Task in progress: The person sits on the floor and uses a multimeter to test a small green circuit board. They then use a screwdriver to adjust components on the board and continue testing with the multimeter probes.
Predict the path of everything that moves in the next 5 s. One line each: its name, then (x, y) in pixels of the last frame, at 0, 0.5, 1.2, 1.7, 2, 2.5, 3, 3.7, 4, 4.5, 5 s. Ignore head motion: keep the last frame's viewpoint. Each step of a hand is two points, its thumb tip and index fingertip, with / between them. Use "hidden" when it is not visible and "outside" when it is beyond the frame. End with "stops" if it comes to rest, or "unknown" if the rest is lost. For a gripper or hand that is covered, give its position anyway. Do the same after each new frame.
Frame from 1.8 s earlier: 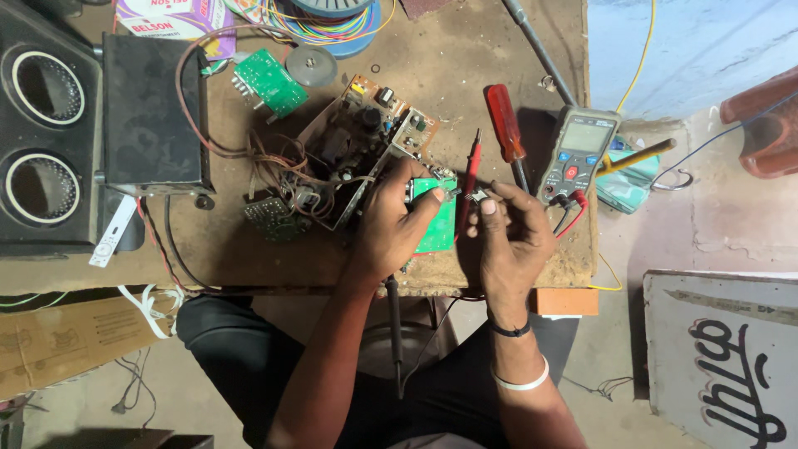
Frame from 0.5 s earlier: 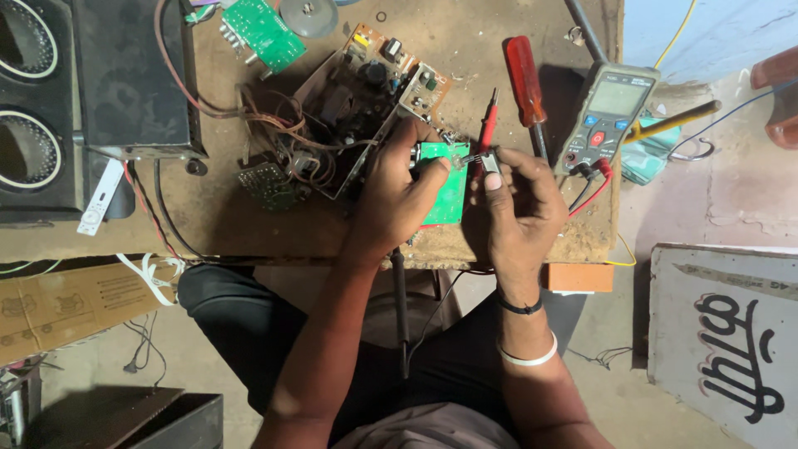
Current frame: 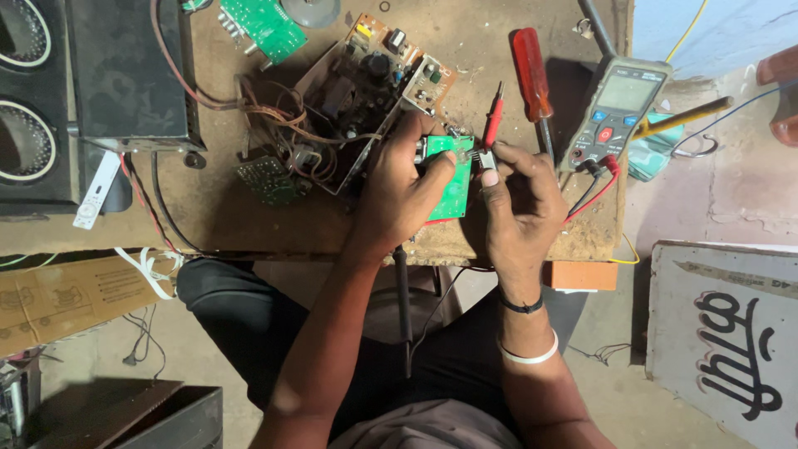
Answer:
left hand: (447, 155)/(438, 143) (448, 154)/(438, 140) (447, 154)/(438, 141) (450, 152)/(439, 136) (450, 153)/(439, 136) (448, 152)/(438, 137) (447, 152)/(439, 136) (449, 153)/(441, 133) (450, 152)/(442, 133) (451, 153)/(441, 141) (464, 151)/(442, 144)

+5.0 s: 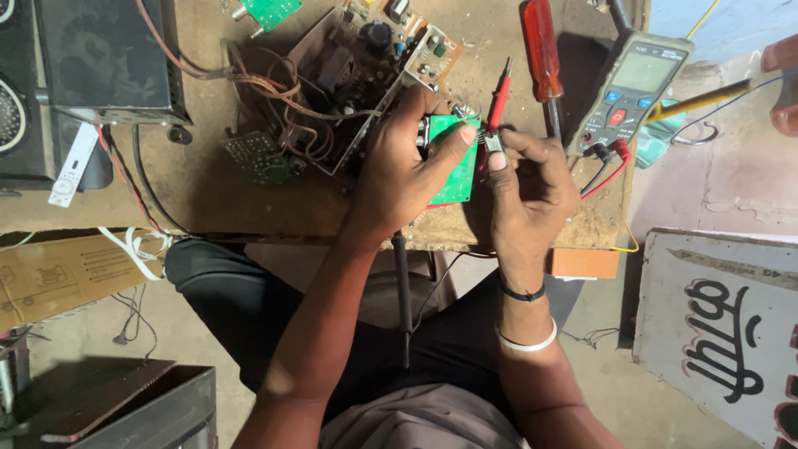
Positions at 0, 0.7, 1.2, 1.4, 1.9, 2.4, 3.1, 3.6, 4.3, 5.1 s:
small green circuit board: (453, 158) (440, 159) (444, 147) (424, 150) (411, 138) (418, 121) (384, 110) (388, 153) (453, 153) (443, 114)
small multi-pin IC chip: (493, 143) (490, 148) (477, 147) (452, 146) (445, 126) (449, 117) (427, 126) (449, 132) (485, 143) (490, 147)
left hand: (467, 131)/(444, 124) (460, 121)/(425, 114) (431, 117)/(425, 98) (408, 120)/(412, 103) (396, 101)/(405, 84) (409, 83)/(417, 72) (383, 71)/(389, 65) (380, 118)/(380, 86) (453, 140)/(449, 113) (428, 135)/(424, 97)
right hand: (494, 153)/(505, 143) (502, 158)/(510, 141) (491, 156)/(493, 141) (468, 152)/(471, 136) (453, 137)/(452, 121) (455, 126)/(458, 109) (433, 141)/(433, 113) (447, 155)/(448, 127) (488, 154)/(497, 132) (492, 157)/(506, 132)

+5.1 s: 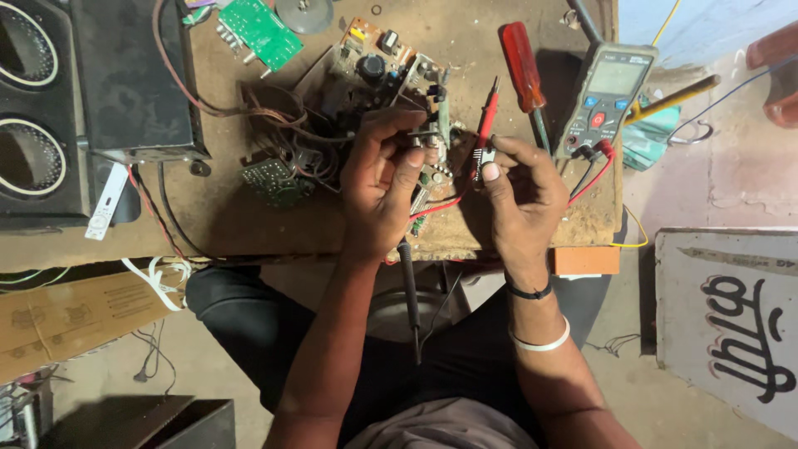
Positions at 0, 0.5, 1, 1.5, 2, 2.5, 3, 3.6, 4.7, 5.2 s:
small green circuit board: (438, 131) (442, 132) (443, 151) (452, 142) (459, 142) (453, 138) (456, 140) (457, 153) (453, 147) (452, 136)
small multi-pin IC chip: (485, 158) (489, 153) (471, 159) (493, 144) (498, 141) (485, 141) (485, 144) (489, 148) (477, 152) (476, 155)
left hand: (425, 151)/(418, 117) (420, 148)/(419, 118) (427, 142)/(419, 107) (414, 136)/(436, 119) (424, 133)/(443, 109) (438, 135)/(425, 81) (453, 152)/(440, 87) (441, 151)/(449, 102) (441, 147)/(445, 106) (448, 158)/(441, 110)
right hand: (487, 167)/(498, 143) (489, 160)/(506, 130) (473, 169)/(484, 140) (497, 152)/(506, 131) (501, 151)/(507, 130) (488, 152)/(497, 131) (484, 154)/(494, 132) (489, 158)/(500, 134) (476, 158)/(488, 143) (467, 159)/(481, 145)

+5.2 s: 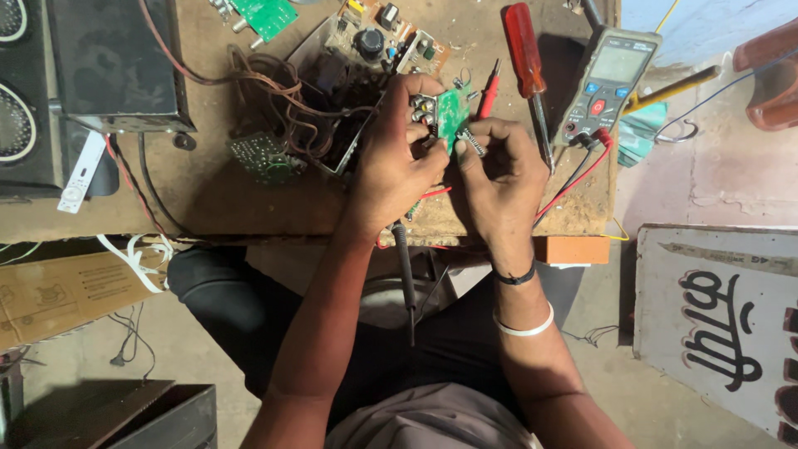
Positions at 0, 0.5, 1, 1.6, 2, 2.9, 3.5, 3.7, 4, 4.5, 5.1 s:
small green circuit board: (449, 120) (453, 127) (453, 124) (451, 121) (458, 121) (454, 108) (466, 95) (477, 103) (472, 102) (463, 101) (452, 99)
small multi-pin IC chip: (471, 141) (481, 136) (475, 134) (467, 119) (464, 144) (466, 134) hidden hidden hidden hidden hidden
left hand: (444, 142)/(439, 92) (452, 144)/(441, 97) (452, 136)/(440, 89) (450, 138)/(444, 90) (448, 142)/(451, 89) (450, 125)/(446, 83) (466, 115)/(456, 68) (486, 106)/(479, 66) (493, 79)/(485, 38) (477, 75)/(470, 38) (454, 106)/(449, 75)
right hand: (462, 145)/(477, 131) (472, 140)/(484, 130) (475, 144)/(484, 133) (473, 129)/(484, 123) (467, 154)/(477, 145) (472, 142)/(481, 127) (475, 118)/(484, 101) (457, 102)/(462, 86) unknown

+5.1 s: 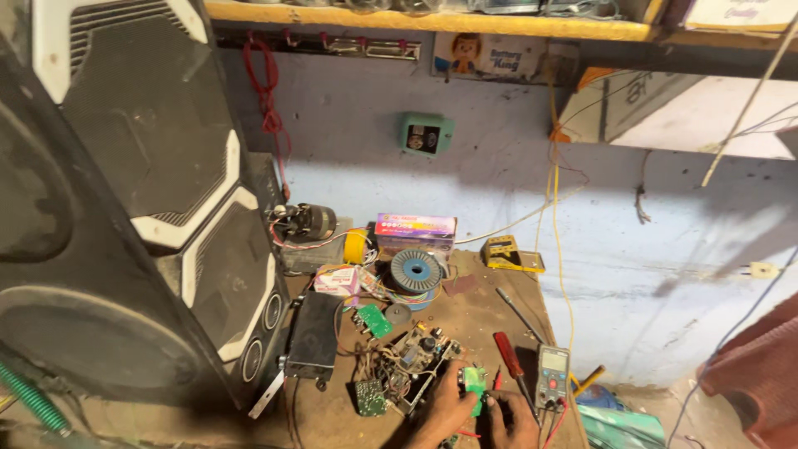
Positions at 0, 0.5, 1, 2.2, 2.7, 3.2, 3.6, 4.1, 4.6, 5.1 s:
small green circuit board: (473, 387) (438, 387) (385, 426) (365, 447) outside (405, 438) (433, 415) (440, 365) (443, 330) (449, 365)
left hand: (474, 391)/(469, 370) (431, 394)/(424, 366) (372, 440)/(367, 408) outside/(358, 420) outside/(379, 433) (397, 446)/(387, 415) (440, 416)/(440, 388) (441, 366)/(438, 348) (433, 322)/(436, 312) (441, 335)/(450, 340)
right hand: (490, 399)/(493, 393) (510, 386)/(512, 380) (491, 402)/(493, 394) outside outside outside outside (508, 376)/(507, 372) (487, 368)/(488, 364) (481, 364)/(482, 362)

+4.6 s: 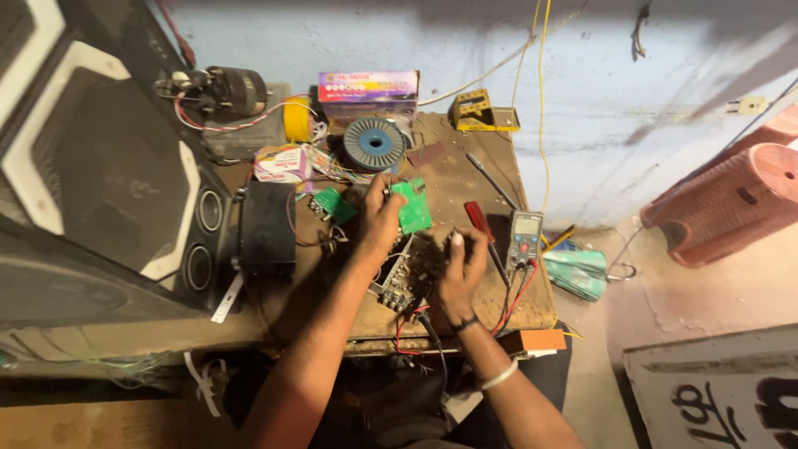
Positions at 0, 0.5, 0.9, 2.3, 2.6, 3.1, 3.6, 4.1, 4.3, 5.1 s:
small green circuit board: (411, 206) (419, 238) (421, 246) (417, 236) (417, 234) (402, 215) (414, 220) (421, 229) (422, 235) (418, 239)
small multi-pin IC chip: hidden (451, 230) (445, 230) (446, 249) (449, 249) (441, 228) (444, 232) (447, 236) (449, 238) (436, 245)
left hand: (399, 198)/(402, 187) (409, 210)/(419, 213) (410, 217)/(417, 225) (410, 204)/(410, 213) (410, 200)/(414, 209) (394, 180)/(392, 172) (403, 183)/(411, 186) (411, 194)/(413, 202) (413, 204)/(416, 211) (411, 209)/(411, 217)
right hand: (458, 238)/(459, 234) (451, 234)/(452, 231) (446, 231)/(445, 231) (435, 236)/(438, 243) (443, 235)/(442, 241) (429, 211)/(429, 221) (438, 211)/(435, 222) (449, 224)/(447, 227) (438, 236)/(441, 233) (431, 250)/(432, 242)

